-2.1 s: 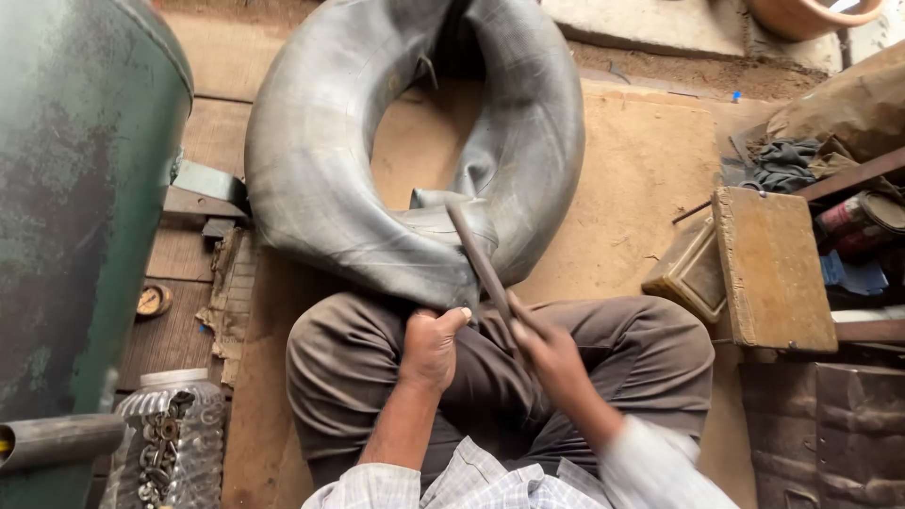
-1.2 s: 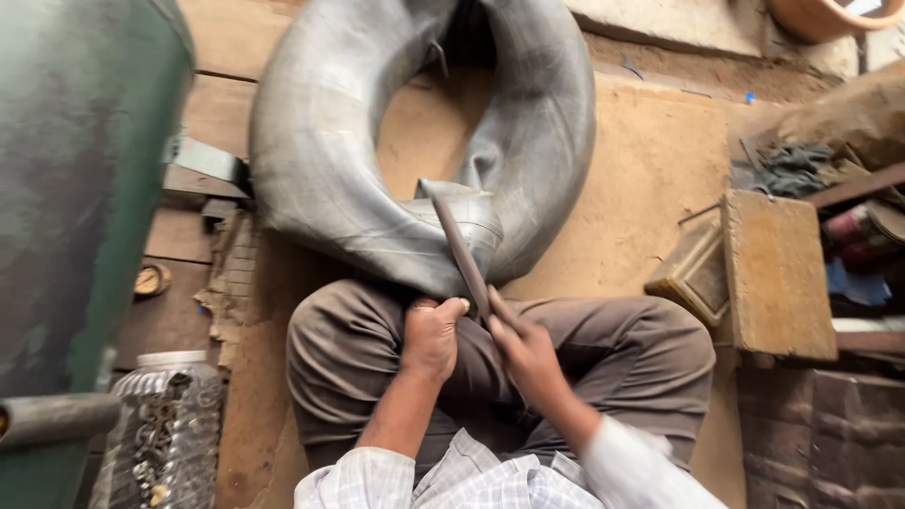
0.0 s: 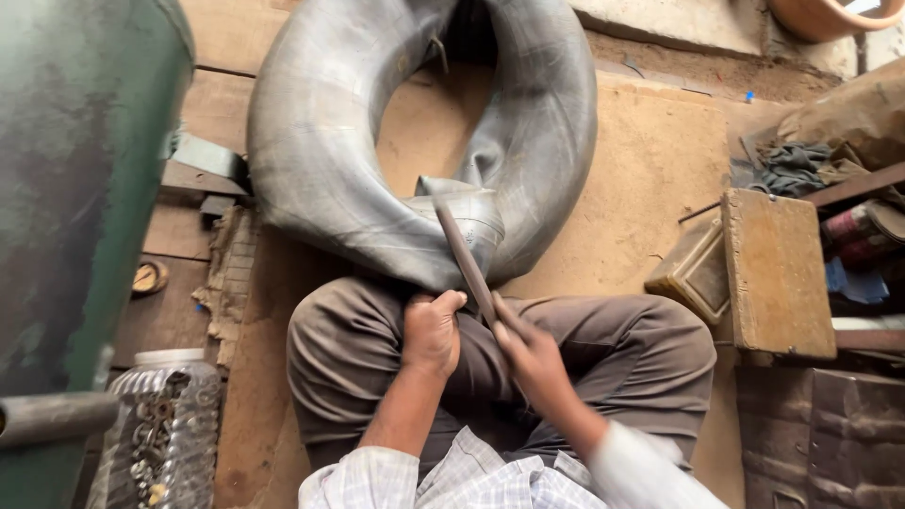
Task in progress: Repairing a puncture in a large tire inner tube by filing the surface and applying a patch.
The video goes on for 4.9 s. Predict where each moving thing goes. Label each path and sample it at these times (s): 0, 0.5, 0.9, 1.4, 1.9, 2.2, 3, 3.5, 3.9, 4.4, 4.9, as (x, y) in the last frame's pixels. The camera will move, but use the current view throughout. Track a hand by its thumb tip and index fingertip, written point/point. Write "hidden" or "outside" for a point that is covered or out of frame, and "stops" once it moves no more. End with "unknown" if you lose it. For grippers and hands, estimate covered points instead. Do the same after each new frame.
long metal hand file: (468, 269) (487, 313) (477, 271) (459, 222) (449, 212) (495, 320) (455, 256) (485, 302) (486, 282) (473, 220) (449, 214)
left hand: (462, 295)/(464, 277) (458, 297)/(458, 272) (456, 298)/(454, 268) (458, 295)/(458, 268) (460, 293)/(463, 276) (458, 296)/(458, 272) (456, 295)/(461, 274) (460, 299)/(464, 293) stops
right hand: (499, 333)/(495, 302) (517, 378)/(510, 345) (515, 332)/(510, 302) (492, 284)/(486, 257) (483, 283)/(479, 252) (533, 381)/(525, 351) (487, 318)/(484, 286) (516, 362)/(511, 331) (527, 345)/(520, 314) (500, 278)/(495, 248) (482, 278)/(479, 249)

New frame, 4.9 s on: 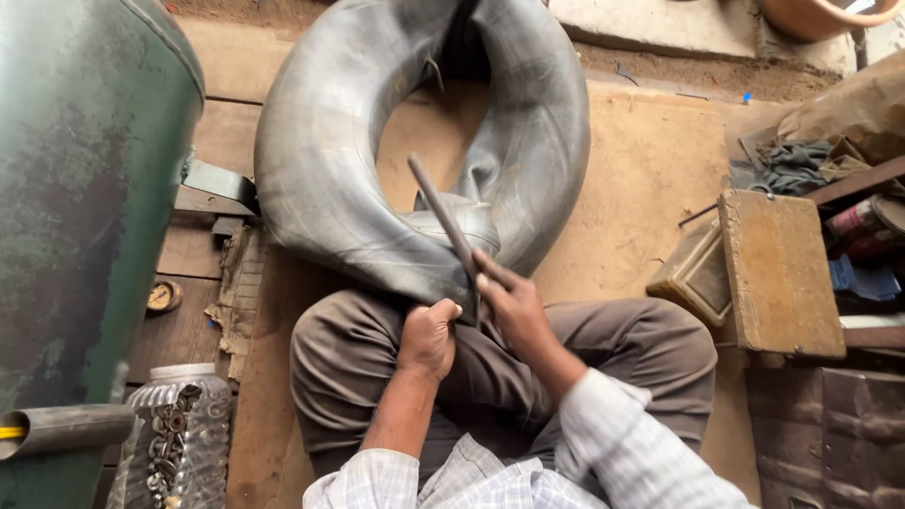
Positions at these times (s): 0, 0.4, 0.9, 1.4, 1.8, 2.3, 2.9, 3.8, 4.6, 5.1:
long metal hand file: (447, 222) (484, 305) (500, 325) (487, 281) (442, 223) (456, 258) (467, 273) (478, 259) (510, 320) (498, 289)
right hand: (481, 283)/(478, 256) (525, 358)/(516, 328) (541, 380)/(532, 350) (524, 336)/(519, 308) (478, 287)/(473, 259) (491, 321)/(487, 290) (499, 331)/(496, 301) (514, 321)/(508, 291) (561, 373)/(546, 346) (551, 342)/(539, 313)

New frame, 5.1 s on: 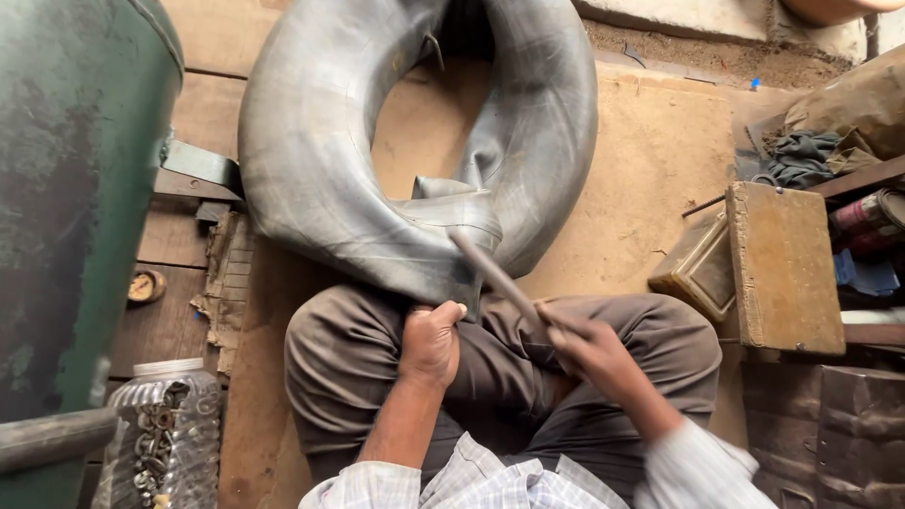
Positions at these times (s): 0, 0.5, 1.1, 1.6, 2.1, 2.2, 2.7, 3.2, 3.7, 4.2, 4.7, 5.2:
long metal hand file: (499, 283) (464, 231) (462, 230) (440, 205) (449, 254) (437, 224) (447, 259) (485, 316) (498, 320) (486, 280) (462, 226) (441, 213)
right hand: (554, 340)/(541, 309) (512, 290)/(502, 257) (504, 291)/(497, 259) (479, 270)/(474, 240) (488, 314)/(483, 281) (477, 285)/(472, 252) (487, 323)/(484, 288) (527, 375)/(520, 341) (540, 381)/(533, 347) (526, 342)/(519, 308) (496, 294)/(493, 261) (478, 288)/(476, 252)

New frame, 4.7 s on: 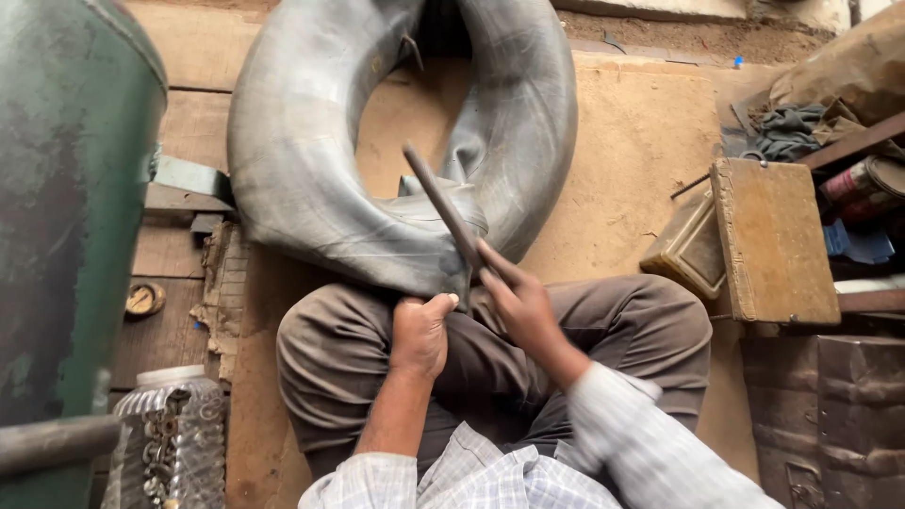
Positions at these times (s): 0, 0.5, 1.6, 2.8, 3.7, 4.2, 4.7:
long metal hand file: (445, 211) (424, 199) (457, 248) (436, 246) (474, 272) (447, 218) (413, 200)
left hand: (454, 295)/(454, 272) (453, 296)/(456, 284) (460, 297)/(461, 291) (447, 293)/(451, 286) (446, 290)/(447, 277) (441, 291)/(444, 279) (444, 293)/(449, 284)
right hand: (482, 275)/(478, 243) (465, 270)/(461, 236) (485, 306)/(483, 276) (473, 305)/(468, 271) (519, 324)/(506, 299) (493, 273)/(483, 246) (458, 257)/(450, 229)

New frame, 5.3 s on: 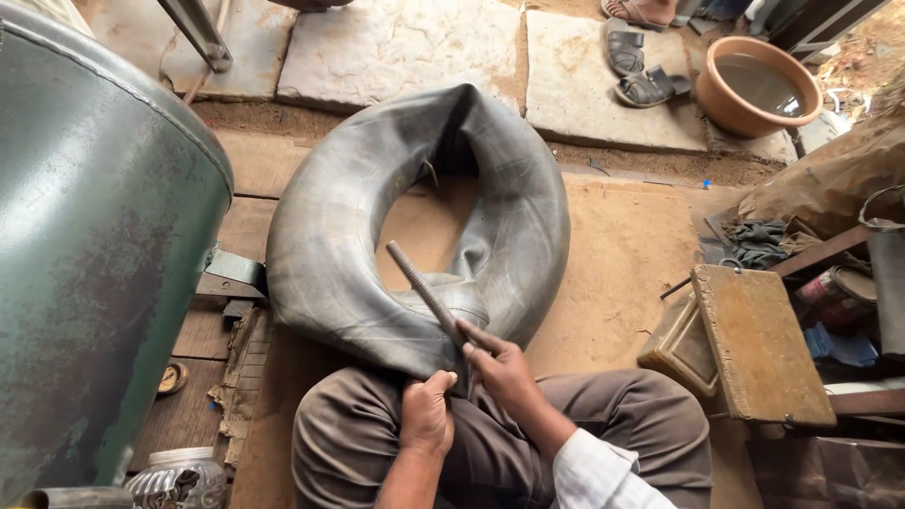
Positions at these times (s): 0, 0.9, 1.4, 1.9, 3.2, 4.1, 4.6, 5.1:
long metal hand file: (430, 300) (484, 381) (473, 335) (441, 292) (464, 330) (457, 341) (487, 385) (567, 300)
left hand: (452, 374)/(455, 359) (450, 373)/(450, 354) (448, 377)/(444, 353) (446, 377)/(452, 369) (448, 370)/(451, 371) (454, 380)/(456, 380) stops
right hand: (466, 348)/(460, 323) (530, 436)/(516, 405) (518, 391)/(508, 360) (474, 341)/(469, 316) (508, 385)/(496, 355) (494, 394)/(486, 365) (528, 435)/(518, 408) (577, 320)/(564, 328)

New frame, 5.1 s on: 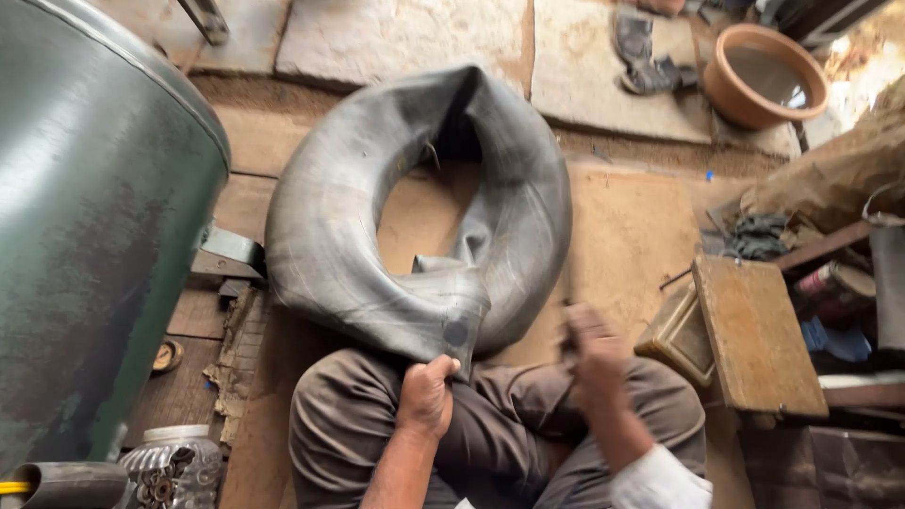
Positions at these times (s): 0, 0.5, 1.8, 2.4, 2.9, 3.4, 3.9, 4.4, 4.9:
long metal hand file: (570, 290) (503, 320) (489, 381) (490, 379) (482, 359) (470, 300) (458, 285) (458, 314) (485, 363)
right hand: (580, 310)/(567, 317) (522, 371)/(515, 379) (536, 441)/(530, 414) (523, 437)/(516, 408) (517, 413)/(511, 384) (496, 349)/(491, 324) (483, 337)/(480, 313) (484, 367)/(482, 342) (512, 416)/(509, 386)

